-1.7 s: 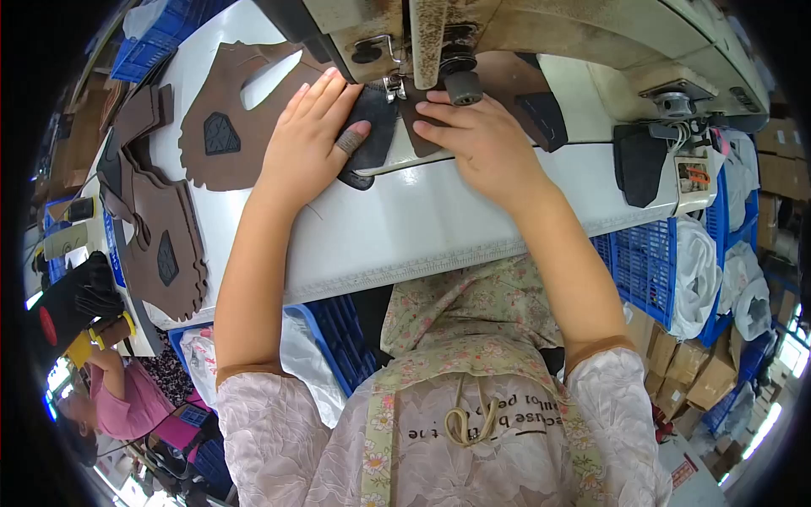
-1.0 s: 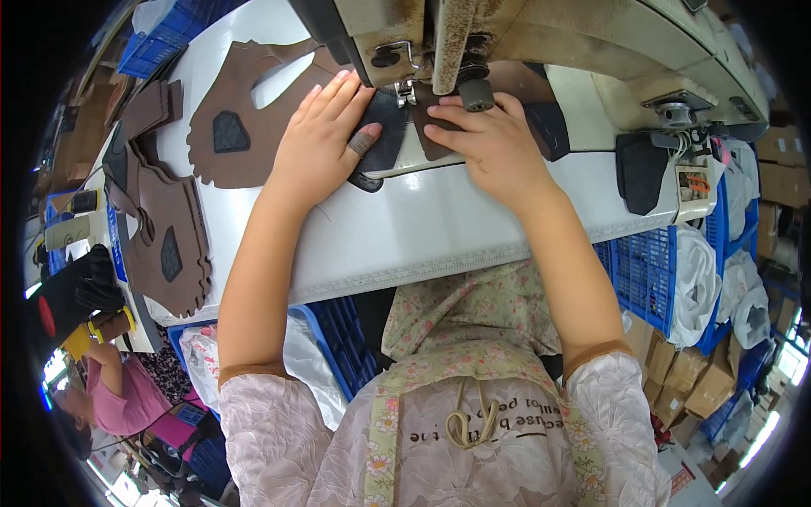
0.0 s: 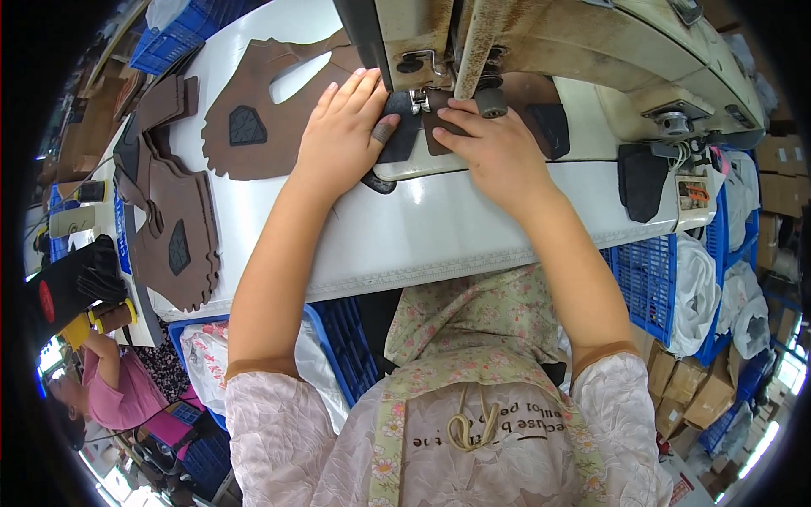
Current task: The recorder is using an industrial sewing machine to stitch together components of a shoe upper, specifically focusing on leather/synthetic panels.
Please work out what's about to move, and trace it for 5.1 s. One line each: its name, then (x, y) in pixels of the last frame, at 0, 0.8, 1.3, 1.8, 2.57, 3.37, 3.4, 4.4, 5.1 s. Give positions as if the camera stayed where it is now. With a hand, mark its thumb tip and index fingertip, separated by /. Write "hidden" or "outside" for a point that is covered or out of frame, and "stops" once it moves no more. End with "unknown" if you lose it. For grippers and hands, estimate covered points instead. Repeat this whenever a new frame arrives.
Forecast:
brown and black shoe upper: (399, 114) (404, 111) (397, 108) (397, 110) (401, 107) (394, 99) stops
left hand: (393, 120)/(384, 87) (394, 109)/(379, 84) (399, 126)/(387, 96) (397, 124)/(385, 98) (396, 120)/(383, 104) (393, 110)/(379, 77) (393, 110)/(379, 77) (398, 106)/(377, 97) (396, 108)/(375, 91)
right hand: (462, 149)/(443, 134) (457, 139)/(443, 128) (469, 124)/(459, 110) (448, 116)/(457, 99) (446, 114)/(467, 107) (441, 111)/(460, 103) (442, 111)/(461, 104) stops

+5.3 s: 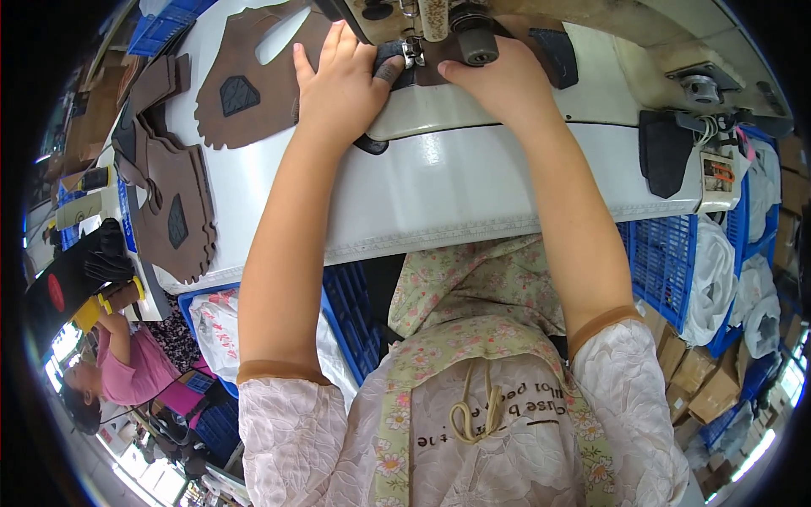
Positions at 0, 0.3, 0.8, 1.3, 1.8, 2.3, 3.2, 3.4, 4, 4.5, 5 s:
brown and black shoe upper: (397, 53) (397, 50) (395, 49) (297, 74) (282, 71) (272, 73) (263, 75) stops
left hand: (395, 65)/(374, 50) (397, 64)/(375, 49) (397, 61)/(375, 44) (397, 53)/(375, 28) (394, 49)/(373, 20) (375, 61)/(369, 26) (379, 62)/(369, 28) (379, 61)/(367, 28) (378, 62)/(367, 29) (372, 59)/(370, 36) (376, 55)/(370, 34)
right hand: (442, 69)/(469, 63) (442, 65)/(466, 62) (443, 62)/(465, 55) (441, 51)/(464, 59) (436, 41)/(462, 54) (438, 44)/(454, 47) (444, 51)/(459, 56) (445, 51)/(459, 56) (444, 50)/(459, 52) (499, 87)/(498, 71) unknown

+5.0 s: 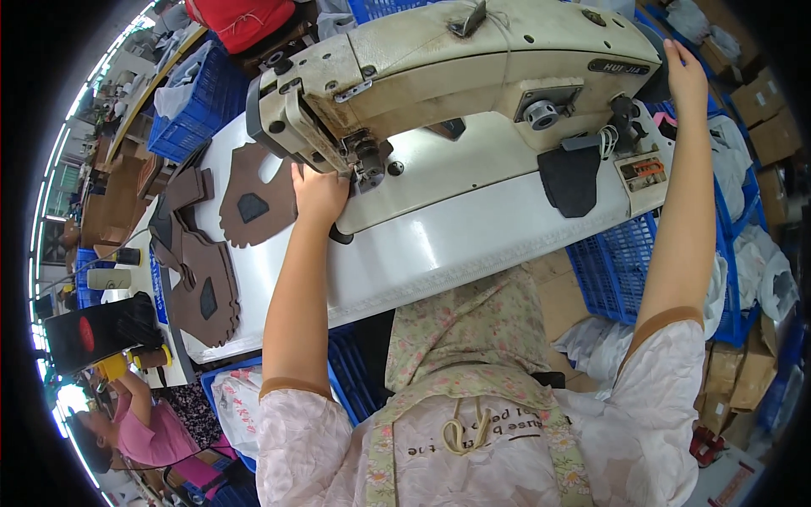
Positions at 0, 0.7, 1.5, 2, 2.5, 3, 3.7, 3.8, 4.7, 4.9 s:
brown and black shoe upper: (264, 194) (268, 192) (256, 202) (274, 193) (294, 173) (270, 146) (275, 137) stops
orange thread snips: (645, 172) (645, 172) (641, 173) (393, 240) (339, 201) (343, 217) (337, 187) (337, 186) (341, 202) (353, 250)
left hand: (345, 172)/(339, 156) (345, 175)/(340, 165) (329, 178)/(327, 169) (350, 173)/(331, 155) (361, 156)/(339, 135) (315, 143)/(296, 129) (321, 167)/(302, 132) (321, 167)/(312, 145) (319, 166)/(312, 154) (329, 159)/(315, 136)
right hand: (665, 39)/(673, 41) (677, 76)/(680, 78) (649, 169)/(648, 162) (363, 246)/(361, 201) (313, 192)/(329, 133) (341, 190)/(332, 207) (346, 166)/(326, 175) (346, 166)/(327, 175) (344, 184)/(328, 194) (353, 230)/(338, 245)

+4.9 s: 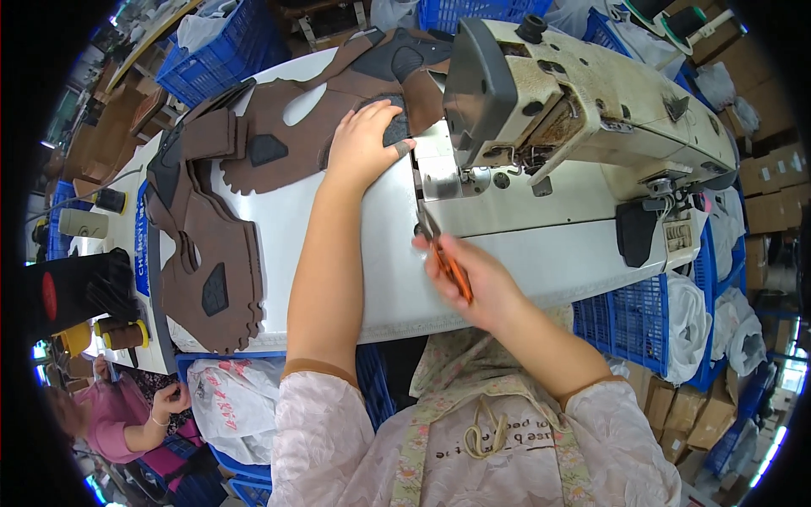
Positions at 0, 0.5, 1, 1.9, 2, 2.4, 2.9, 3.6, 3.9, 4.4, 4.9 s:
brown and black shoe upper: (348, 94) outside (173, 78) (381, 420) (386, 413) (395, 419) (407, 408) (415, 397) (420, 400) (425, 389) (427, 383)
orange thread snips: (447, 260) (521, 353) (572, 441) (202, 427) (217, 427) (243, 424) (263, 414) (277, 395) (283, 393) (297, 386) (305, 377)
left hand: (409, 142)/(398, 111) (272, 6)/(270, 10) unknown
right hand: (448, 236)/(418, 247) (488, 324)/(456, 329) (506, 360)/(466, 350) (233, 434)/(209, 355) (246, 426)/(221, 354) (262, 428)/(239, 359) (279, 421)/(259, 351) (287, 405)/(272, 332) (292, 410)/(278, 335) (298, 397)/(290, 331) (303, 388)/(296, 320)

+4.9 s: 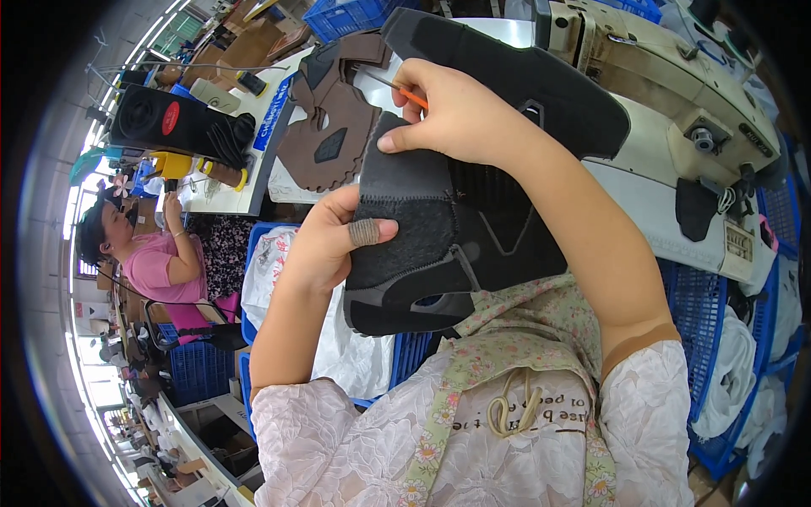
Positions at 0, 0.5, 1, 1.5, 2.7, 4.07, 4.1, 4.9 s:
brown and black shoe upper: (479, 190) (505, 157) (434, 184) (435, 180) (450, 173) (360, 96) (379, 106) (579, 257)
orange thread snips: (405, 93) (419, 122) (734, 240) (742, 254) stops
left hand: (393, 230)/(401, 191) (384, 213)/(393, 181) (337, 201)/(350, 173) (364, 200)/(352, 173) (378, 203)/(380, 174) (457, 226)/(429, 178) (485, 225)/(446, 161) (547, 168)/(541, 143)
right hand: (387, 148)/(406, 105) (402, 159)/(412, 120) (735, 238)/(735, 221) (744, 245)/(742, 223) (776, 187)/(775, 192) (478, 227)/(467, 164) (497, 203)/(481, 145) (635, 238)/(625, 233)

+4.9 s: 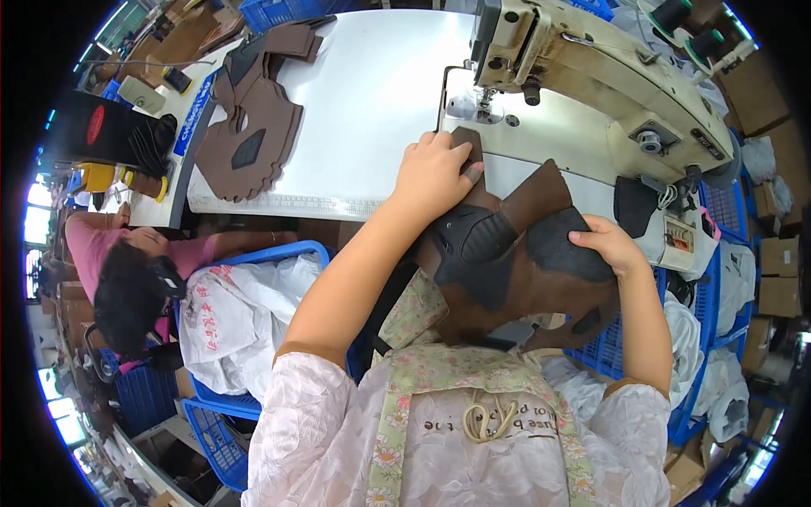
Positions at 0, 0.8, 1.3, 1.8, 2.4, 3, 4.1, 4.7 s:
brown and black shoe upper: (509, 260) (486, 242) (480, 231) (478, 227) (477, 229) (472, 221) stops
right hand: (569, 238)/(558, 233) (504, 183)/(513, 166) (491, 181)/(499, 154) (493, 191)/(494, 164) (492, 190)/(494, 163) unknown

